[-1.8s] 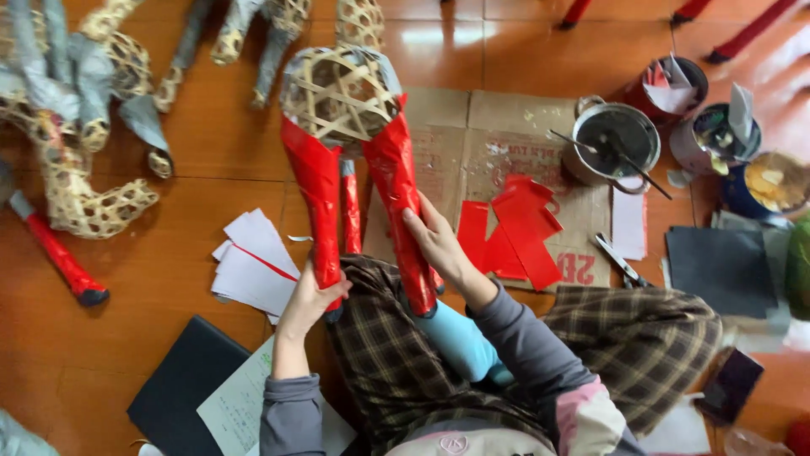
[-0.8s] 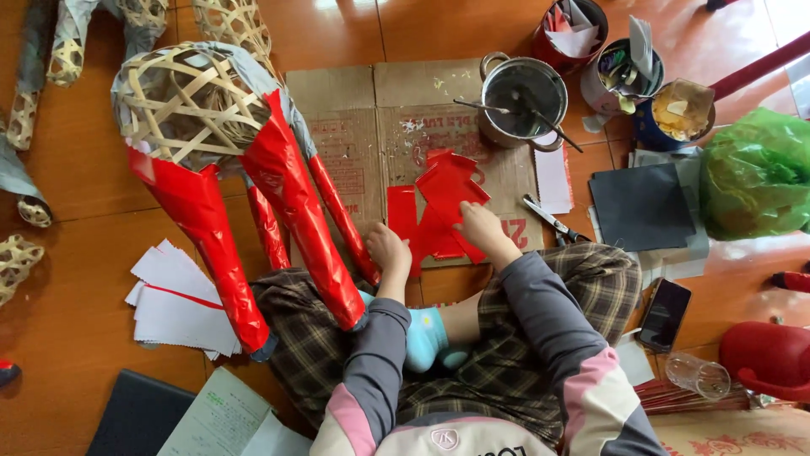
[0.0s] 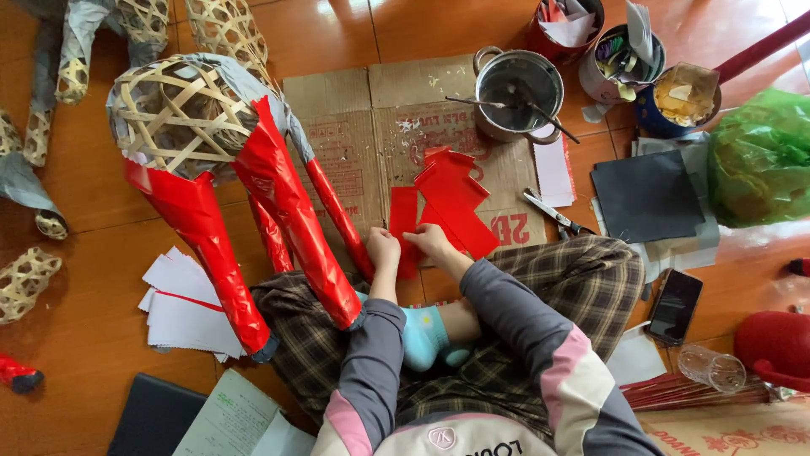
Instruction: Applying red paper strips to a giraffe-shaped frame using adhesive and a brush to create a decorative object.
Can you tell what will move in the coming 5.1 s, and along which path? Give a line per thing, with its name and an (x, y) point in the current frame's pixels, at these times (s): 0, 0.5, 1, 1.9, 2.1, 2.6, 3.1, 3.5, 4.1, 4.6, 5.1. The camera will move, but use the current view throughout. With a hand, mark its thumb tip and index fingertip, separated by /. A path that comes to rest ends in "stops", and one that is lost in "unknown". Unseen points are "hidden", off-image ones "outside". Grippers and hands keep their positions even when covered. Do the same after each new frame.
thin glue brush: (473, 101) (473, 101) (473, 101) (473, 101) (473, 101) (473, 101) (473, 101) (473, 101) (473, 101) (473, 101) (495, 120)
red paper strip: (404, 225) (519, 199) (524, 178) stops
red paper strip with white back: hidden hidden hidden hidden hidden hidden hidden hidden (429, 180) (422, 197) (433, 201)
left hand: (386, 234)/(386, 234) (421, 230)/(414, 220) (440, 233)/(416, 216) (438, 225)/(429, 224) (443, 221)/(429, 222) (445, 224)/(432, 220) (436, 227)/(426, 219) (443, 228)/(431, 217) (429, 217)/(408, 188) (429, 217)/(395, 192) (406, 215)/(370, 191)
right hand: (400, 235)/(414, 234) (523, 204)/(531, 204) (470, 227)/(488, 221) (459, 216)/(472, 211) (457, 216)/(479, 205) (463, 215)/(480, 203) (460, 203)/(469, 195) (458, 207)/(462, 205) (434, 195)/(437, 191) (418, 165)/(431, 166) (491, 99)/(484, 115)

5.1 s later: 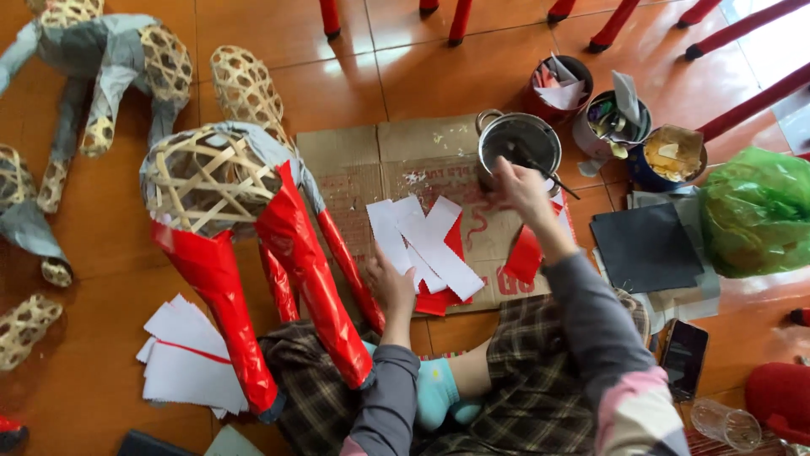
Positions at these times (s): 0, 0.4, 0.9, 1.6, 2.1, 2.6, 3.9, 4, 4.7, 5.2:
thin glue brush: (497, 177) (513, 190) (504, 189) (431, 219) (467, 279) (445, 218) (489, 193) hidden hidden hidden
red paper strip with white back: (443, 260) (443, 260) (435, 257) (421, 247) (421, 239) (421, 239) (411, 231) (407, 235) (257, 258) (223, 228)
left hand: (413, 269)/(378, 245) (416, 284)/(405, 268) (448, 290)/(441, 270) (420, 288)/(424, 266) (413, 284)/(427, 265) (465, 320)/(443, 291) (428, 272)/(430, 270) (426, 267)/(426, 266) (136, 324)/(137, 324) (122, 259)/(132, 259)
right hand: (495, 162)/(488, 176) (532, 217)/(528, 204) (521, 204)/(513, 206) (456, 230)/(449, 225) (496, 262)/(489, 263) (472, 229)/(467, 229) (499, 196)/(488, 191) (460, 237)/(451, 206) (321, 231)/(316, 222) (274, 195)/(276, 211)

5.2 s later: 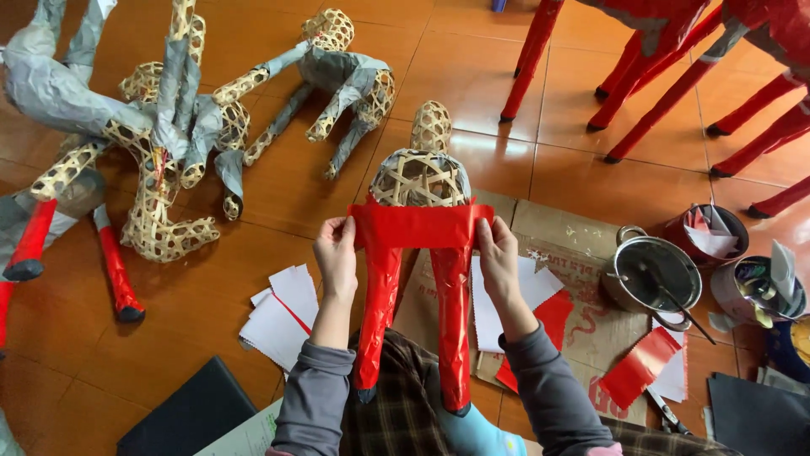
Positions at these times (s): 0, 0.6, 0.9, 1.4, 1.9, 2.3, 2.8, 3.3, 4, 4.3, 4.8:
thin glue brush: hidden hidden hidden hidden hidden hidden (668, 292) (616, 278) (522, 322) (529, 349) (511, 290)
left hand: (353, 217)/(354, 220) (366, 209)/(383, 219) (366, 206)/(392, 218) (351, 208)/(367, 211) (350, 214)/(354, 214) (382, 279)/(390, 263) (537, 378)/(536, 367) (516, 373)/(507, 365) (480, 337)/(484, 322) (485, 358)/(492, 331) (497, 386)/(489, 349)
right hand: (482, 218)/(473, 231) (477, 213)/(469, 231) (479, 210)/(469, 229) (478, 225)/(470, 199) (470, 223)/(458, 213) (624, 289)/(625, 283) (674, 320)/(676, 319) (629, 309)/(622, 302) (561, 329)/(552, 327) (565, 348)/(557, 346) (545, 318)/(530, 304)

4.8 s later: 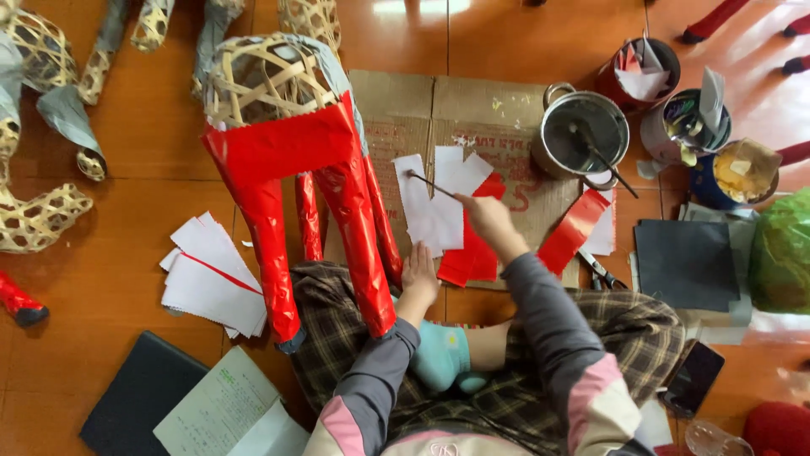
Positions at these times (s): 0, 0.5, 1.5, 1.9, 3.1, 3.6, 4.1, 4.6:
bamboo animal frame with red legs: (281, 124) (281, 124) (281, 124) (281, 124) (289, 138) (291, 142) (303, 134) (293, 142)
thin glue brush: (435, 186) (449, 208) (597, 171) stops
red paper strip with white back: (416, 203) (416, 203) (425, 206) (475, 242) (260, 116) (264, 124) (286, 117) (281, 122)
left hand: (440, 282)/(426, 249) (441, 283)/(425, 249) (436, 238)/(435, 236) (465, 275)/(462, 269) (182, 145)/(174, 111) (195, 143)/(203, 115) (211, 162)/(237, 139) (193, 155)/(242, 158)
right hand: (471, 209)/(455, 197) (484, 215)/(470, 210) (582, 183)/(566, 174) (494, 208)/(496, 195) (350, 94)/(338, 75) (330, 111)/(318, 89) (351, 130)/(334, 144) (344, 125)/(337, 127)

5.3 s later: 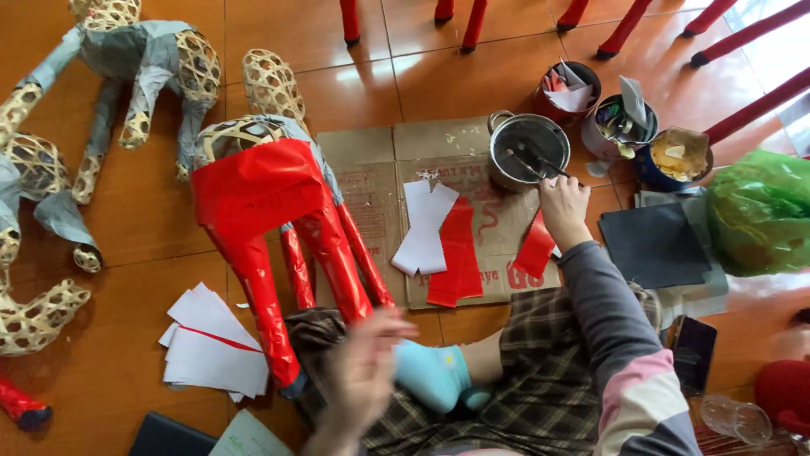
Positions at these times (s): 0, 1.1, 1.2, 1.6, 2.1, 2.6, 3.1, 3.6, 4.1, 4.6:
thin glue brush: (529, 166) (503, 179) (498, 169) (465, 220) (478, 233) (476, 273) (482, 272) (455, 204) (475, 203) (505, 193)
red paper strip with white back: (425, 229) (442, 229) (450, 228) (446, 230) stops
red paper strip with white back: (419, 209) (429, 212) (431, 212) (413, 233) stops
left hand: (391, 337)/(395, 314) (431, 255)/(426, 254) (440, 257)/(437, 254) (444, 264)/(440, 261) (447, 274)/(444, 277) (420, 278)/(422, 274) (433, 309)/(437, 279) (439, 303)/(436, 277) (441, 298)/(438, 277) (439, 263)/(441, 264)
right hand: (552, 194)/(552, 189) (528, 201)/(520, 210) (526, 196)/(517, 198) (492, 231)/(478, 225) (511, 238)/(503, 235) (508, 261)/(499, 261) (517, 257)/(506, 257) (485, 229)/(471, 214) (500, 213)/(495, 207) (520, 195)/(515, 186)

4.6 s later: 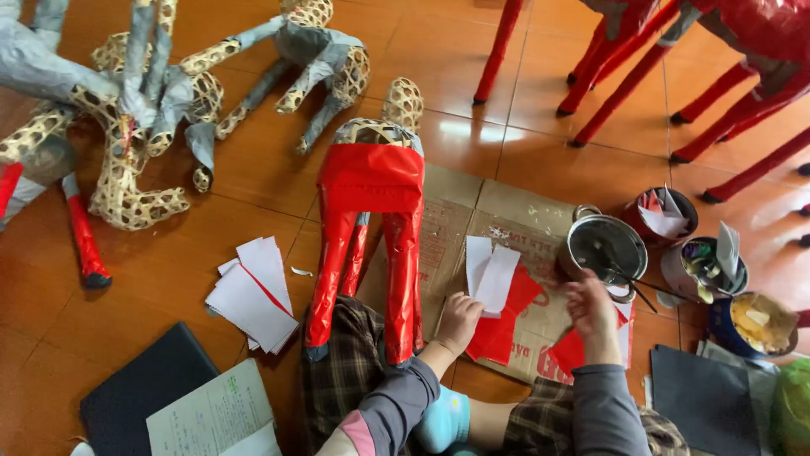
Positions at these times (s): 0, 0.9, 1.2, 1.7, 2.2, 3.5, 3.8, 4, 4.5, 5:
bamboo animal frame with red legs: (372, 180) (372, 180) (372, 180) (372, 180) (365, 182) (354, 173) (357, 172) (349, 173) (362, 178) (372, 161)
thin glue brush: (563, 277) (631, 283) stops
red paper strip with white back: (495, 280) (403, 278) (357, 161) (364, 143) (363, 149) (354, 142) (358, 140) (343, 136) (341, 122) (341, 122)
left hand: (480, 309)/(481, 311) (325, 286)/(323, 280) (260, 168)/(245, 148) (298, 148)/(308, 123) (311, 155)/(321, 133) (296, 144)/(307, 130) (278, 143)/(297, 126) (294, 123)/(311, 126) (327, 274)/(334, 264) (326, 285)/(328, 267)
right hand: (582, 280)/(580, 272) (474, 269)/(463, 267) (443, 156)/(443, 155) (420, 148)/(415, 127) (410, 151)/(406, 134) (402, 155)/(404, 133) (419, 140)/(416, 116) (414, 140)/(408, 119) (379, 285)/(387, 253) (379, 301)/(378, 270)

